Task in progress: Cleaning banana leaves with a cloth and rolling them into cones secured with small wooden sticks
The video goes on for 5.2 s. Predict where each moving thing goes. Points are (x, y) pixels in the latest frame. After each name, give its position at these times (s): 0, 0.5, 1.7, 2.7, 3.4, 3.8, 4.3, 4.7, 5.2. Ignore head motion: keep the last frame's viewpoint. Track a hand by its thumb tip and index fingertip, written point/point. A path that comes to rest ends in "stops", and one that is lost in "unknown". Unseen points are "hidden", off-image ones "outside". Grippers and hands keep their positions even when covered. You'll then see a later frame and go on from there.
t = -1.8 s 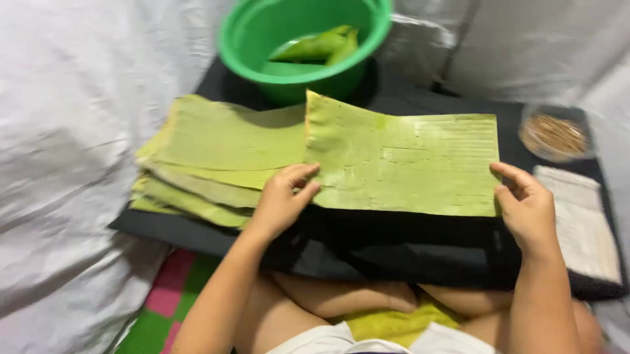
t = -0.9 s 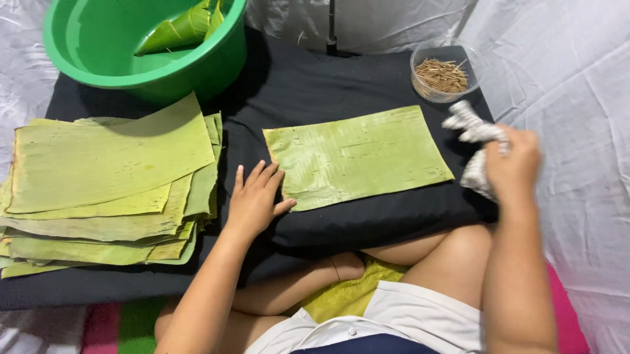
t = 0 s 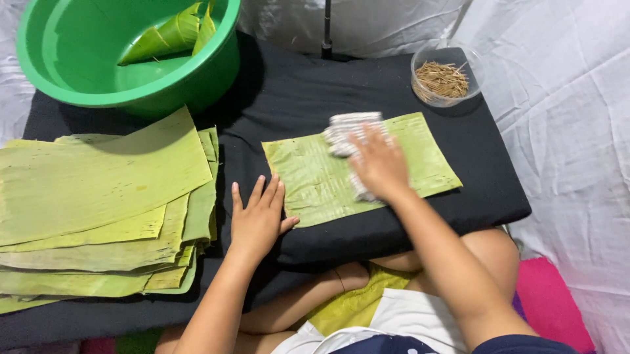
green banana leaf: (358, 169) (358, 169) (362, 175) (377, 183) (371, 183) stops
white checkered cloth: (358, 149) (328, 167) (503, 162) (510, 164) (397, 166) (323, 191) (388, 160) (350, 185) (463, 167)
left hand: (297, 221)/(280, 186) (295, 222)/(278, 189) (309, 239)/(302, 212) (292, 194)/(281, 168) (306, 239)/(294, 193) (300, 243)/(289, 199) (298, 244)/(288, 197) stops
right hand: (352, 160)/(349, 137) (330, 167)/(329, 154) (454, 178)/(438, 163) (449, 127)/(442, 108) (400, 160)/(391, 147) (303, 200)/(297, 173) (365, 147)/(370, 139) (318, 192)/(321, 158) (468, 150)/(458, 129)

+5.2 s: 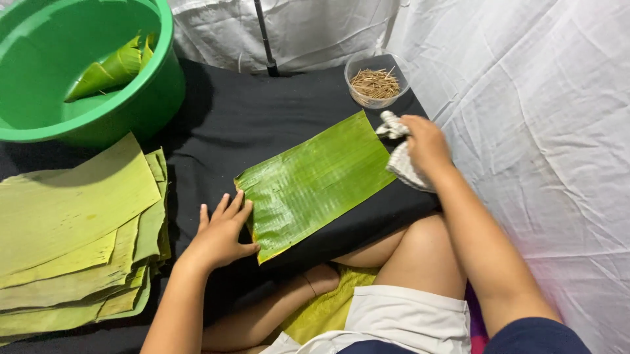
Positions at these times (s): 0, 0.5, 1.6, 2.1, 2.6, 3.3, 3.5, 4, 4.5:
green banana leaf: (315, 185) (317, 178) (313, 197) (313, 201) (313, 195) (327, 209) (328, 210) (322, 214) (310, 227)
white checkered cloth: (406, 155) (435, 157) stops
left hand: (256, 250)/(246, 205) (254, 240)/(268, 219) (253, 207)/(233, 190) (252, 218)/(224, 178) (293, 212)/(276, 160) (320, 257)/(309, 181) (328, 251)/(327, 180) (335, 262)/(319, 176) (313, 261)/(316, 212)
right hand: (413, 139)/(400, 121) (396, 200)/(376, 172) (357, 155)/(355, 140) (352, 196)/(354, 192) (352, 217)/(358, 231) (351, 218)/(333, 219) (344, 223)/(329, 227) (334, 236)/(322, 238) (337, 219)/(317, 219)

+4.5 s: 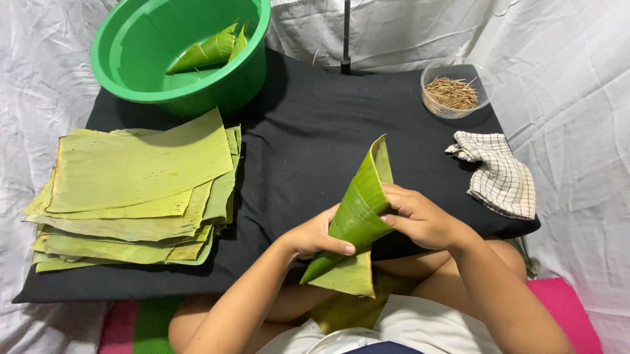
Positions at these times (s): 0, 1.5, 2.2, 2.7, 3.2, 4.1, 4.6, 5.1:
green banana leaf: (358, 216) (367, 204) (366, 204) (375, 197) (380, 190) (391, 90) stops
left hand: (351, 252)/(361, 208) (344, 198)/(357, 223) (344, 187)/(362, 200) (362, 225)/(360, 202) (354, 195)/(378, 218) (382, 102)/(398, 108) (379, 103)/(398, 106) (385, 102)/(401, 107)
right hand: (384, 215)/(364, 212) (400, 179)/(382, 189) (373, 226)/(371, 209) (377, 222)/(375, 207) (385, 215)/(388, 198) (450, 119)/(448, 118) (447, 122)/(449, 118) (454, 85)/(453, 71)

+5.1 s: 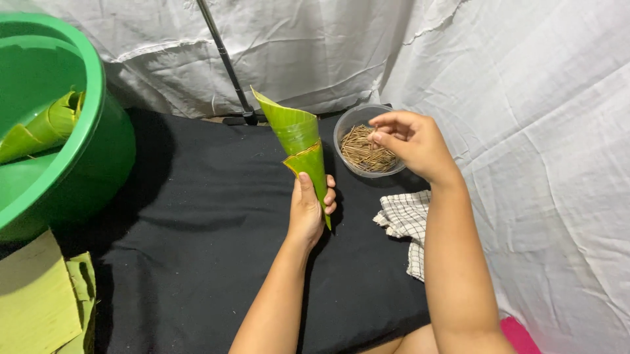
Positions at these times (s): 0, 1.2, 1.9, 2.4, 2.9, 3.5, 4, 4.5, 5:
green banana leaf: (302, 150) (298, 143) (303, 138) (302, 139) (294, 138) (328, 138) (290, 199) (284, 196) (277, 183)
small wooden stick: (374, 131) (320, 160) (325, 161) (321, 167) (312, 165) hidden hidden hidden hidden
left hand: (296, 168)/(319, 166) (288, 165)/(314, 160) (309, 172)/(316, 160) (311, 174)/(317, 164) (318, 176)/(314, 167) (264, 162)/(264, 163) (273, 168)/(266, 155) (274, 169)/(269, 152) (251, 166)/(257, 154)
right hand: (375, 138)/(372, 120) (331, 153)/(336, 148) (336, 148)/(334, 148) (331, 155)/(329, 155) (345, 148)/(344, 130) (319, 174)/(332, 157) (307, 216)/(301, 211) (303, 199)/(274, 206) (319, 187)/(283, 188)

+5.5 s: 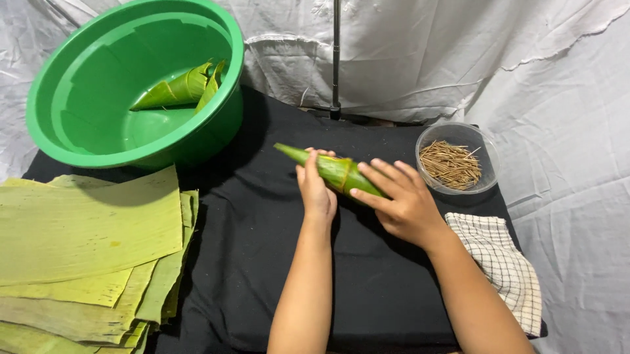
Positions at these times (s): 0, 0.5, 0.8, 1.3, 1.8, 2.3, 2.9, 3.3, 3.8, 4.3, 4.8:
green banana leaf: (343, 174) (362, 168) (376, 178) (343, 193) (350, 179) (348, 155) (357, 195) (338, 231) (281, 303) (274, 281) (268, 200)
left hand: (313, 152)/(311, 149) (316, 153)/(319, 150) (321, 150)/(330, 143) (313, 148)/(330, 135) (319, 151)/(332, 140) (360, 182)/(343, 154) (312, 302)/(346, 264) (291, 276)/(290, 274) (256, 257)/(269, 234) (248, 259)/(245, 223) (278, 287)/(238, 227)
right hand: (376, 200)/(352, 192) (378, 185)/(384, 169) (373, 192)/(377, 185) (369, 218)/(365, 219) (379, 192)/(356, 190) (402, 162)/(374, 160) (380, 210)/(369, 164) (361, 243)/(366, 214) (305, 337)/outside (328, 335)/(307, 315) (311, 242)/(314, 194)

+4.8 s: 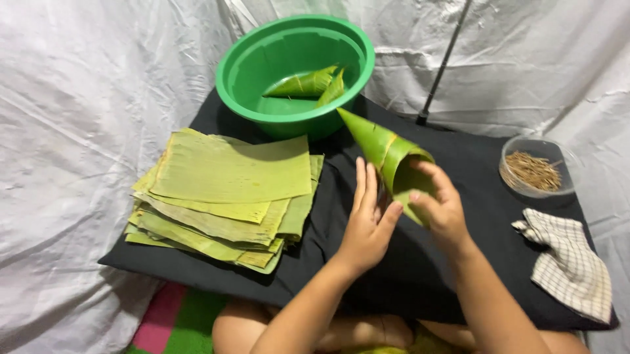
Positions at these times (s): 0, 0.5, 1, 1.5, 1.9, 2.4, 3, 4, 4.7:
green banana leaf: (388, 155) (340, 72) (342, 83) (324, 85) stops
white checkered cloth: (568, 264) (568, 264) (568, 264) (568, 264) (568, 264) (568, 264) (568, 264) (363, 215) (494, 225)
green banana leaf: (231, 170) (231, 170) (231, 170) (231, 170) (247, 168) (253, 168) (436, 219) (436, 209) (436, 209)
left hand: (401, 207)/(373, 164) (342, 60)/(318, 62) (330, 81)/(322, 90) (252, 169)/(258, 163) (201, 186)/(185, 178) (176, 175)/(178, 172) (350, 223)/(349, 222) (344, 242)/(341, 227) (345, 248)/(339, 233)
right hand: (414, 194)/(418, 161) (355, 66)/(345, 61) (359, 77)/(353, 74) (361, 158)/(361, 153) (316, 176)/(320, 162) (320, 178)/(318, 171) (536, 246)/(528, 218) (369, 222)/(366, 202) (482, 231)/(489, 211)

